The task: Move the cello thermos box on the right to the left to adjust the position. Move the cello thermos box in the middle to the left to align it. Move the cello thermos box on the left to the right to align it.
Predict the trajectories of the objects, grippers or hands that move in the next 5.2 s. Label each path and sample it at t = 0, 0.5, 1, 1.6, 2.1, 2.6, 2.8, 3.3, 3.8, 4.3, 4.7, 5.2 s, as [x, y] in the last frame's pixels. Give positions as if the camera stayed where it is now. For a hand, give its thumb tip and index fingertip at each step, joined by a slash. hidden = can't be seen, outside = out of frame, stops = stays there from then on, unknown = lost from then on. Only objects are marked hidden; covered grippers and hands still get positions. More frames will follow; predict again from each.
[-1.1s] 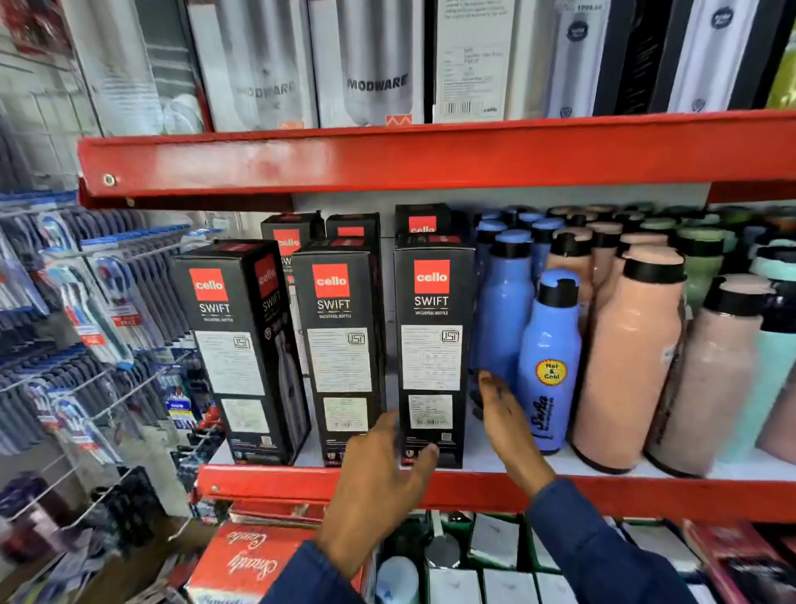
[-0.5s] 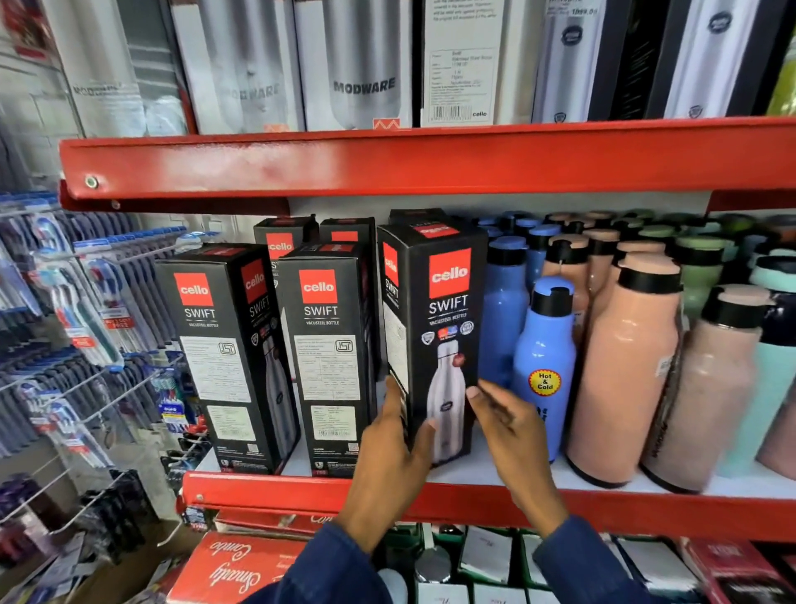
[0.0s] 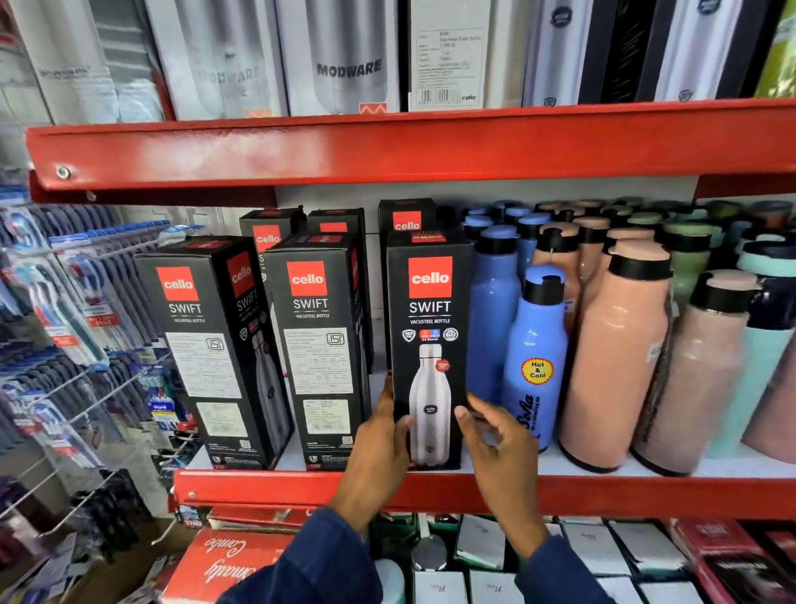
black Cello Swift thermos box: [321, 352] [321, 352] [315, 350] [301, 329] [322, 341] [317, 353] stops
black Cello Swift thermos box: [219, 354] [219, 354] [219, 354] [219, 354] [219, 354] [219, 354] [219, 354] [218, 352] [213, 348] [240, 348] [235, 350] [225, 352]
left hand: [409, 413]/[395, 366] [338, 417]/[330, 400] [341, 422]/[292, 373] [318, 431]/[271, 346] [301, 411]/[292, 352] [284, 435]/[285, 381] [218, 425]/[219, 398] [250, 415]/[175, 362] [202, 402]/[193, 344] [217, 429]/[217, 393] [215, 438]/[212, 417] [204, 447]/[192, 422]
right hand: [459, 415]/[462, 396] [416, 427]/[407, 405] [369, 416]/[361, 378] [352, 398]/[367, 358] [345, 409]/[364, 377] [360, 417]/[368, 386] [303, 419]/[293, 391] [249, 402]/[241, 370] [232, 407]/[246, 368] [255, 433]/[268, 399] [253, 452]/[264, 419] [250, 460]/[262, 425]

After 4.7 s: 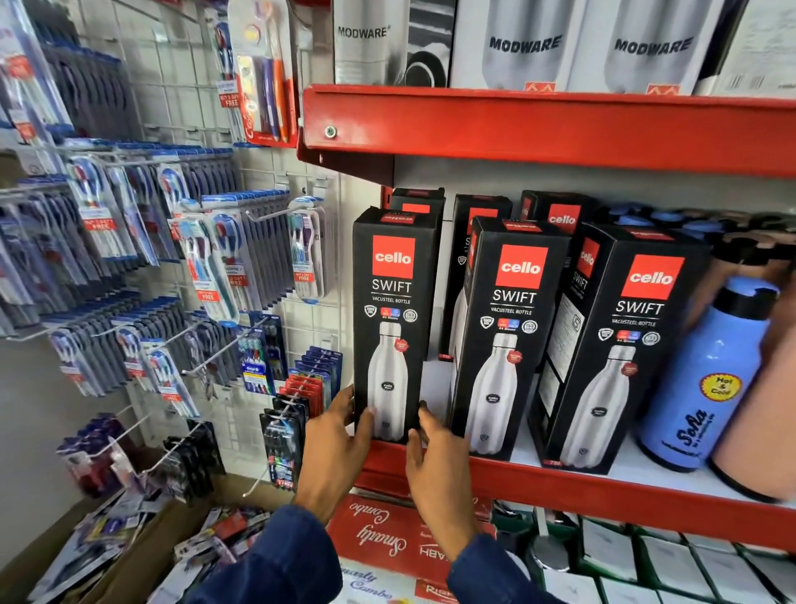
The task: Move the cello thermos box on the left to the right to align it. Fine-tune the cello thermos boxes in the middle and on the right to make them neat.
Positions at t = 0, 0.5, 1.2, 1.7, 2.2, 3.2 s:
left hand: [373, 408]/[366, 386] [367, 415]/[349, 389] [478, 447]/[454, 401] [473, 438]/[453, 406] [467, 444]/[443, 403] [595, 461]/[582, 430]
right hand: [410, 427]/[415, 396] [411, 434]/[418, 402] [515, 456]/[533, 427] [514, 455]/[522, 415] [521, 465]/[525, 427] [615, 468]/[616, 433]

